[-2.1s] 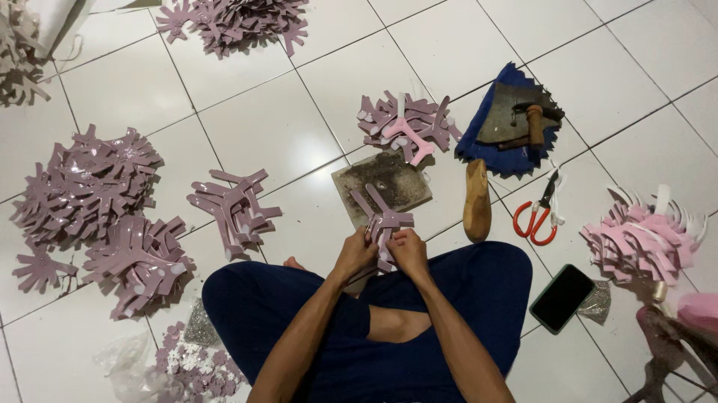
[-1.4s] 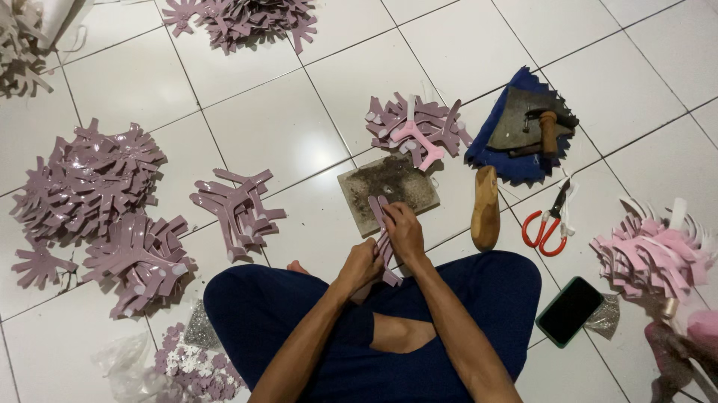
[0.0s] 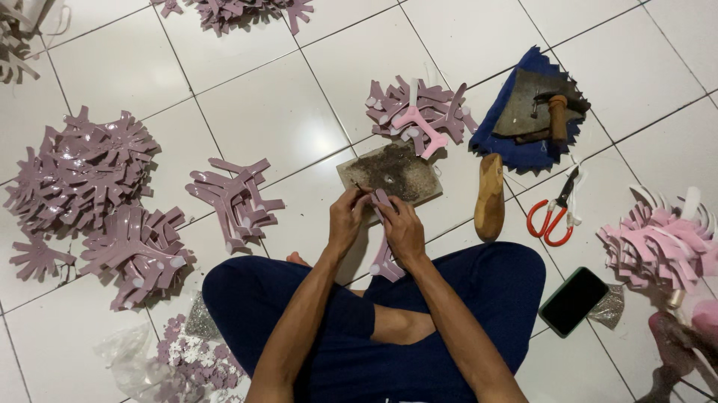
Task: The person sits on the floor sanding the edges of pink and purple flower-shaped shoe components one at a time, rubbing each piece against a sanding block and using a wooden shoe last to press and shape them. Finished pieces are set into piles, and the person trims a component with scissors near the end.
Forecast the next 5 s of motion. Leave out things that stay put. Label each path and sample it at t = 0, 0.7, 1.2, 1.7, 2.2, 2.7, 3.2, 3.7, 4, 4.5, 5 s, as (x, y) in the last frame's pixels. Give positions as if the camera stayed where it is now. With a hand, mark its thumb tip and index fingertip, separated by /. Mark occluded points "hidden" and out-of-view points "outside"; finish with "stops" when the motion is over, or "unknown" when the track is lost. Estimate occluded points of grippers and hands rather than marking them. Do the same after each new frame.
wooden shoe last: (489, 198) (489, 198) (469, 184) (389, 210) (416, 185) (416, 189) (431, 176) (416, 195) (471, 185) (471, 184) (479, 184)
purple Y-shaped sandal straps: (386, 237) (377, 248) (377, 248) (377, 248) (387, 236) (388, 237) (390, 234) (390, 234) (390, 224) (251, 183) (225, 192)
left hand: (365, 196)/(368, 189) (364, 195)/(366, 193) (366, 196)/(369, 195) (371, 210)/(378, 194) (375, 191)/(377, 190) (372, 191)/(375, 190) (379, 195)/(378, 192) (387, 197)/(384, 188) (390, 226)/(373, 218) (279, 190)/(265, 189) (230, 188)/(222, 184)
right hand: (384, 218)/(379, 203) (439, 201)/(451, 195) (451, 206)/(478, 193) (388, 241)/(409, 208) (404, 210)/(392, 202) (401, 215)/(393, 203) (411, 220)/(424, 203) (408, 223)/(432, 193) (449, 205)/(485, 198) (450, 197)/(491, 189) (464, 198)/(498, 194)

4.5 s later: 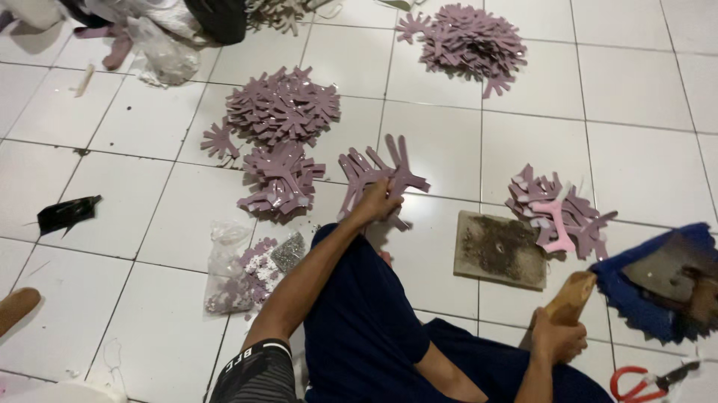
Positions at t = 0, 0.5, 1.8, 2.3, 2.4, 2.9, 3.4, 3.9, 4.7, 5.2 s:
wooden shoe last: (568, 303) (575, 309) (574, 311) (574, 311) (574, 311) (574, 311) (574, 311) (574, 311) (593, 306) (563, 278)
purple Y-shaped sandal straps: (401, 179) (374, 174) hidden hidden hidden hidden hidden hidden hidden hidden
purple and pink Y-shaped sandal straps: (555, 218) (555, 218) (643, 267) (480, 288) (474, 292) (470, 287) (466, 289) (464, 290) (471, 292) (471, 292)
thin metal hole punch: hidden hidden hidden hidden hidden hidden (461, 236) (461, 239) (467, 244) (472, 247)
left hand: (405, 199)/(393, 192) (369, 175)/(364, 169) (563, 229)/(559, 225) (451, 307)/(440, 301) (451, 302)/(435, 295) (458, 242)/(452, 245) (464, 243)/(467, 241) (463, 245)/(466, 245) (469, 256)/(469, 250) (471, 260)/(470, 254)
right hand: (540, 301)/(586, 320) (552, 311)/(590, 330) (620, 284)/(619, 272) (473, 299)/(473, 296) (466, 304)/(470, 302) (466, 276)/(474, 252) (466, 281)/(470, 261) (466, 282)/(471, 263) (554, 313)/(601, 317) (533, 302)/(571, 285)

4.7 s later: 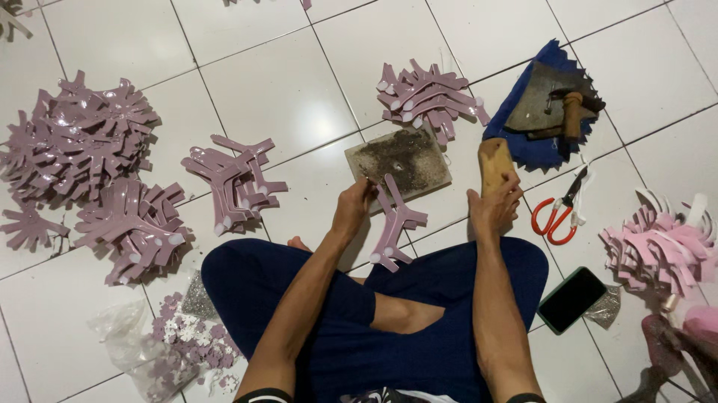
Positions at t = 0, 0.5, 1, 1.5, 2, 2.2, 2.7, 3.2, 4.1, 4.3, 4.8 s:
wooden shoe last: (496, 171) (458, 171) (416, 178) (420, 170) (426, 174) (428, 175) (453, 162) (459, 177) (474, 176) (474, 178) (486, 180)
purple and pink Y-shaped sandal straps: (394, 222) (394, 222) (394, 222) (391, 224) (390, 225) (390, 226) (395, 223) (395, 223) (224, 169) (231, 170) hidden
thin metal hole punch: (368, 179) (374, 180) (374, 174) (375, 167) (378, 171) (379, 172) (386, 176) hidden hidden hidden hidden
left hand: (375, 190)/(373, 184) (379, 193)/(375, 187) (380, 202)/(379, 182) (373, 173)/(375, 168) (380, 175)/(383, 174) (382, 176)/(384, 173) (385, 187)/(387, 179) (377, 171)/(375, 168) (256, 175)/(230, 176) (264, 181)/(223, 181) (294, 166)/(270, 164)
right hand: (470, 194)/(505, 177) (443, 209)/(467, 173) (400, 215)/(427, 189) (405, 198)/(394, 188) (407, 200)/(401, 191) (410, 200)/(403, 191) (426, 208)/(441, 193) (440, 209)/(470, 191) (452, 198)/(490, 184) (452, 199)/(489, 185) (469, 191)/(498, 181)

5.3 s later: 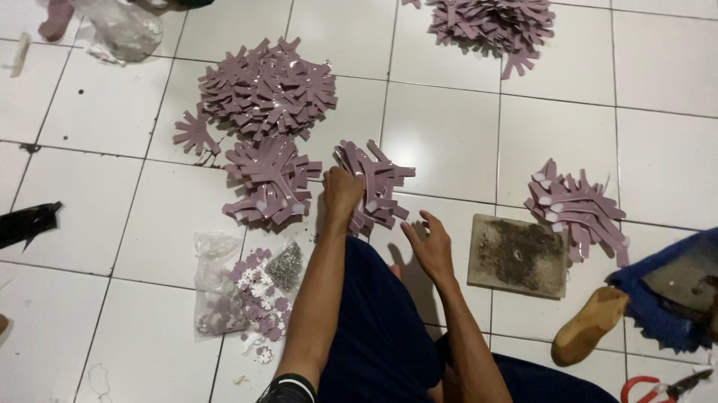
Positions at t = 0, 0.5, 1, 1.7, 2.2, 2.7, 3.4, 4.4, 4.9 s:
small stack of purple straps: (372, 186) (379, 182) (403, 162) (418, 148) (368, 153) stops
large stack of purple straps: (270, 181) (270, 181) (274, 178) (347, 156) (344, 161) (353, 158) stops
loose pile of purple straps: (576, 212) (576, 212) (576, 212) (576, 212) (576, 212) (576, 212) (579, 212) (547, 195) (532, 190)
left hand: (359, 174)/(346, 177) (375, 188)/(373, 197) (273, 169)/(248, 180) (354, 159)/(321, 158) (358, 157)/(322, 150) (341, 144)/(324, 146) (555, 215)/(559, 196) (539, 202)/(529, 177) (531, 199)/(516, 178)
right hand: (405, 226)/(423, 213) (370, 202)/(381, 195) (399, 190)/(404, 193) (406, 177)/(413, 180) (374, 177)/(391, 165) (401, 213)/(422, 197) (585, 320)/(614, 312) (584, 230)/(603, 200) (648, 268)/(632, 270)

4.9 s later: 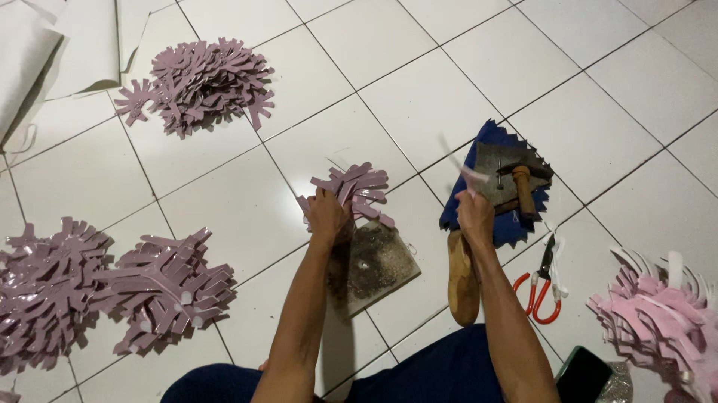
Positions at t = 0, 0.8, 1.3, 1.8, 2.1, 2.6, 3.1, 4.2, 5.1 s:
purple Y-shaped sandal straps with pink backing: hidden hidden (356, 199) (356, 199) (356, 199) (356, 199) (351, 202) (366, 190) (347, 184)
loose pile of purple straps: (350, 194) (344, 196) (336, 205) (328, 207) (328, 203) (310, 207) (311, 208) (321, 194) (324, 195)
left hand: (353, 202)/(331, 194) (346, 217)/(321, 206) (336, 234)/(322, 226) (296, 211)/(288, 219) (342, 221)/(310, 209) (318, 229)/(297, 219) (317, 227)/(300, 222) (329, 222)/(305, 221) (329, 224)/(309, 219)
right hand: (462, 195)/(457, 203) (380, 216)/(384, 221) (449, 197)/(445, 204) (353, 216)/(356, 202) (345, 221)/(347, 209) (419, 188)/(418, 187) (345, 218)/(349, 214) (387, 195)/(387, 192) (353, 191)/(358, 189)

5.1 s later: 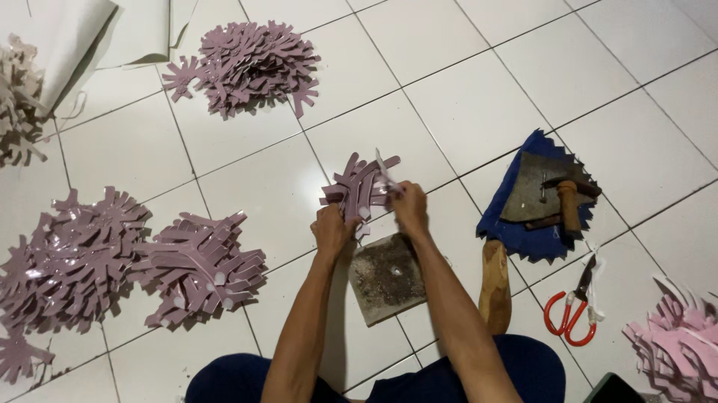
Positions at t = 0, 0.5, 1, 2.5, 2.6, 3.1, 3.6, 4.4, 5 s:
wooden shoe last: (495, 287) (495, 287) (495, 287) (495, 287) (495, 287) (495, 287) (488, 273) (401, 310) (411, 296)
purple Y-shaped sandal straps with pink backing: (389, 181) (510, 283) (393, 338) (395, 362) (396, 362) (393, 362) (389, 366) (389, 366) (388, 345)
loose pile of purple straps: (360, 190) (446, 173) (446, 182) stops
thin metal hole punch: hidden hidden (331, 252) (355, 291) (360, 295) (358, 288) (361, 291) (363, 286) (365, 281)
left hand: (361, 220)/(341, 212) (439, 194)/(419, 182) (347, 267)/(333, 257) (358, 300)/(362, 293) (363, 303)/(365, 295) (363, 295)/(367, 293) (367, 298)/(368, 296) (377, 309)/(376, 297) (370, 285)/(372, 284)
right hand: (390, 189)/(395, 187) (496, 289)/(487, 285) (396, 333)/(400, 315) (386, 327)/(377, 313) (387, 329)/(378, 312) (387, 324)/(384, 314) (467, 288)/(506, 275) (396, 338)/(417, 302) (401, 319)/(394, 298)

